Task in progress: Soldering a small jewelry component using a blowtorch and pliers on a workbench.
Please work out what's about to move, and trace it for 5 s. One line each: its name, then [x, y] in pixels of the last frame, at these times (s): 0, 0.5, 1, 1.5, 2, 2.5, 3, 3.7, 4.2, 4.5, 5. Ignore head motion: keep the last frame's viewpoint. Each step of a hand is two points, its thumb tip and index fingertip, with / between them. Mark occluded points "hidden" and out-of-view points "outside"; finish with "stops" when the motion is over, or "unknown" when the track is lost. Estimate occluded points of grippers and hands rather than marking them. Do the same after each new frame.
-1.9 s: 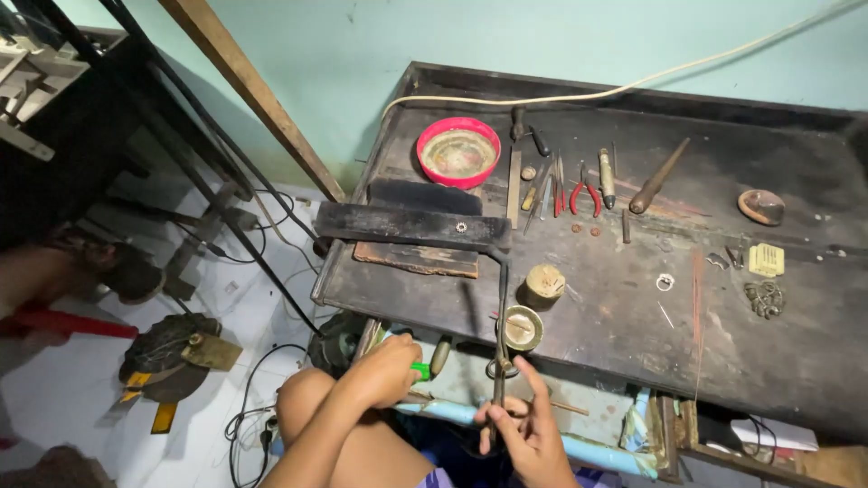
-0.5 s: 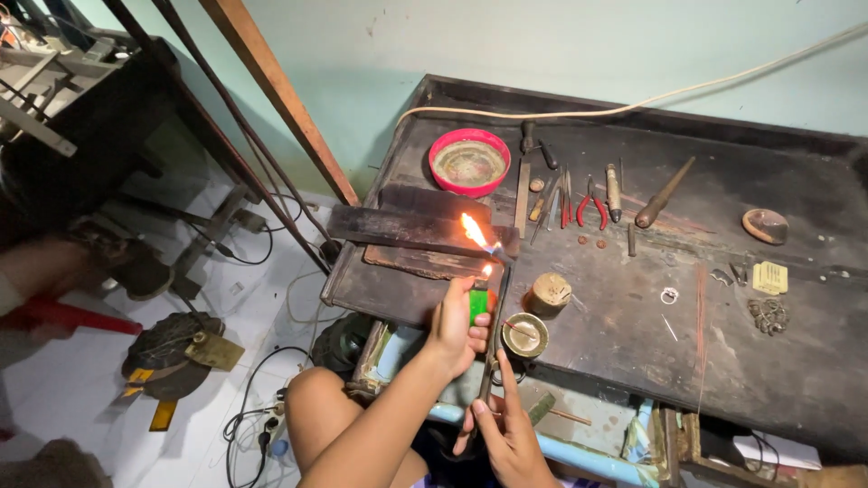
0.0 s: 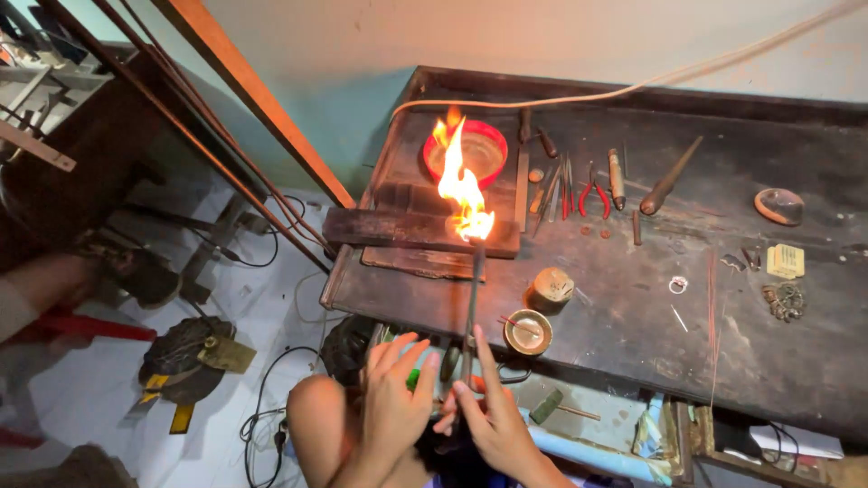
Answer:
metal blowtorch: [469, 339] [425, 304] [427, 301] [442, 305] [438, 303] [438, 296] [429, 290] [438, 287] [434, 296] stops
light blue workbench drawer: [515, 407] [515, 407] [515, 407] [508, 387] stops
left hand: [434, 358]/[428, 343] [417, 332]/[420, 307] [415, 335]/[419, 308] [428, 340]/[436, 310] [423, 341]/[432, 309] [425, 333]/[432, 302] [415, 330]/[423, 298] [422, 324]/[432, 293] [420, 332]/[428, 302] [418, 330]/[426, 299] [417, 328]/[425, 295]
right hand: [457, 389]/[480, 330] [507, 404]/[515, 346] outside/[478, 477] [478, 429]/[467, 420] [552, 410]/[549, 413] [520, 442]/[551, 422] [525, 427]/[553, 421] [525, 415]/[549, 404] stops

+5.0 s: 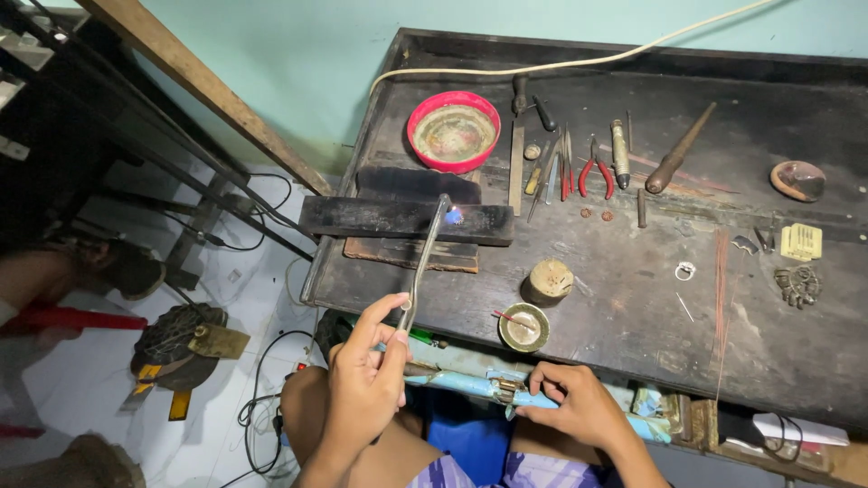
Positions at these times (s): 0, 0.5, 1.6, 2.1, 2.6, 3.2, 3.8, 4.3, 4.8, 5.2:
metal blowtorch: [412, 294] [420, 307] [396, 301] [415, 310] [432, 301] [401, 302] [428, 304] [375, 277] [401, 312] [424, 292]
left hand: [398, 335]/[407, 298] [403, 355]/[414, 318] [381, 346]/[388, 307] [398, 358]/[408, 324] [413, 344]/[424, 311] [387, 349]/[391, 310] [410, 345]/[421, 311] [364, 314]/[367, 278] [386, 355]/[393, 323] [403, 333]/[418, 299]

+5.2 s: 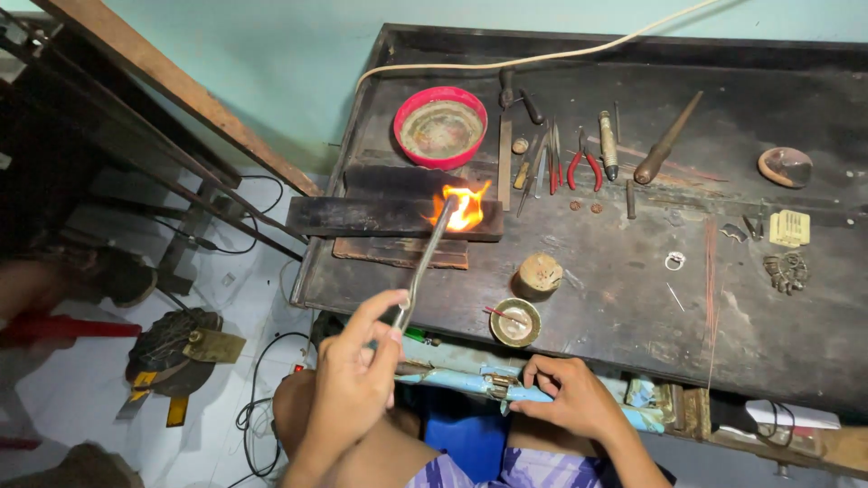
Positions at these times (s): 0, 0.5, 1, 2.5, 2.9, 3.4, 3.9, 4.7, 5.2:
metal blowtorch: [412, 290] [358, 278] [401, 314] [446, 323] [465, 330] [416, 326] [352, 278] [463, 325] [457, 328]
left hand: [392, 332]/[406, 297] [344, 319]/[349, 281] [387, 362]/[391, 326] [435, 369]/[445, 339] [449, 379]/[464, 348] [410, 368]/[408, 338] [341, 312]/[341, 277] [447, 378]/[464, 341] [442, 375]/[457, 345]

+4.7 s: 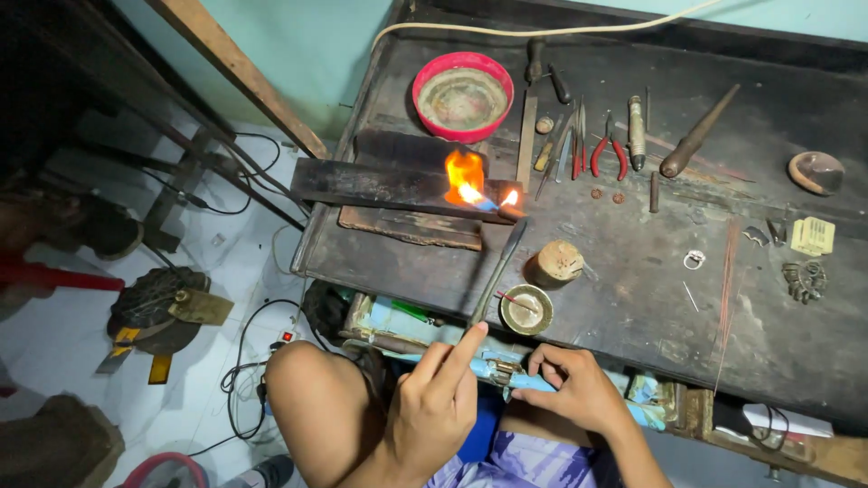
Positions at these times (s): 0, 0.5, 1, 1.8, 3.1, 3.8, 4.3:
metal blowtorch: [481, 309] [474, 312] [467, 313] [399, 292] [417, 243] [490, 294] [490, 295]
left hand: [459, 362]/[482, 326] [454, 359]/[473, 330] [451, 357]/[466, 331] [393, 330]/[389, 298] [397, 297]/[412, 251] [466, 353]/[492, 310] [471, 350]/[495, 310]

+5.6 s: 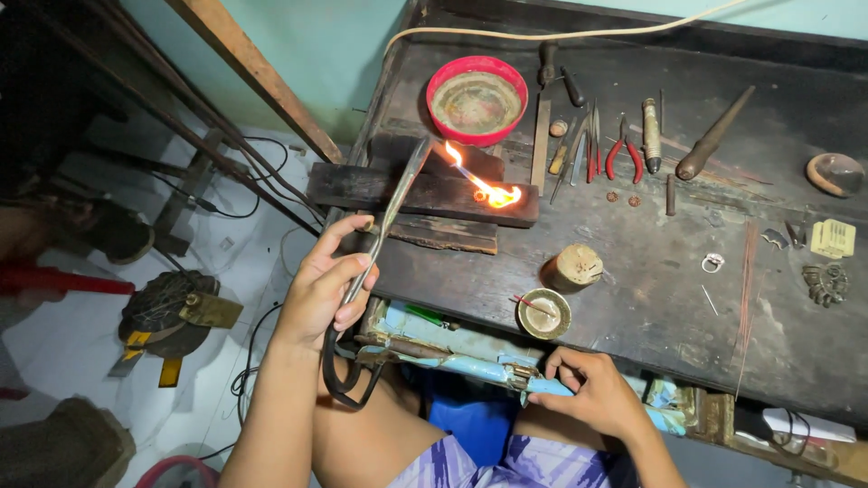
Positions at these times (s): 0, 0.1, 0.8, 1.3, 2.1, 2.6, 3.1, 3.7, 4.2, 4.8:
metal blowtorch: [380, 236] [381, 236] [383, 246] [405, 289] [499, 310] [503, 300] [504, 301] [500, 300] [411, 273] [419, 283]
left hand: [366, 258]/[372, 220] [368, 258]/[374, 221] [370, 276]/[370, 239] [399, 323]/[394, 292] [479, 350]/[499, 324] [487, 339]/[508, 311] [487, 344]/[510, 314] [487, 341]/[506, 313] [405, 304]/[401, 268] [413, 315]/[411, 279]

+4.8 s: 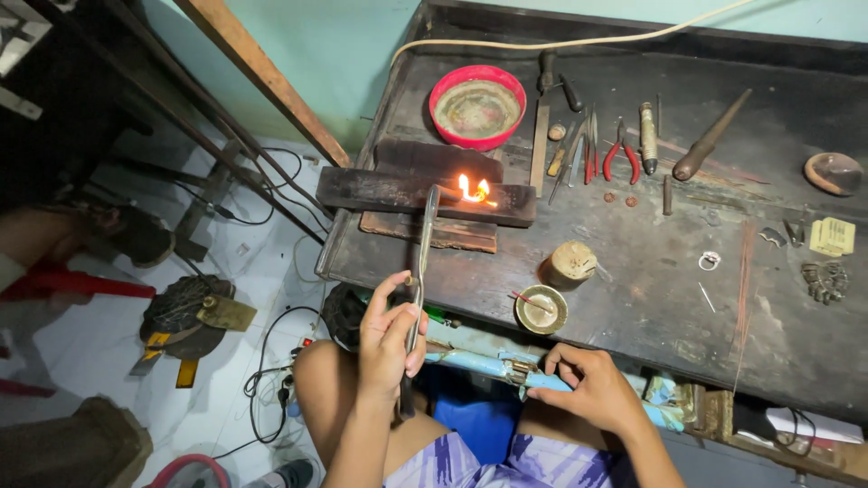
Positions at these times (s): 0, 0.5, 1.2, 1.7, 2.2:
metal blowtorch: [419, 278] [406, 284] [223, 187] [319, 163] [324, 161]
left hand: [413, 308]/[411, 274] [407, 322]/[399, 284] [218, 208]/[209, 184] [309, 171]/[314, 152] [302, 203]/[323, 156]
right hand: [531, 395]/[554, 378] [531, 395]/[556, 379] [531, 392]/[555, 375] [528, 390]/[535, 365] [527, 387]/[534, 365]

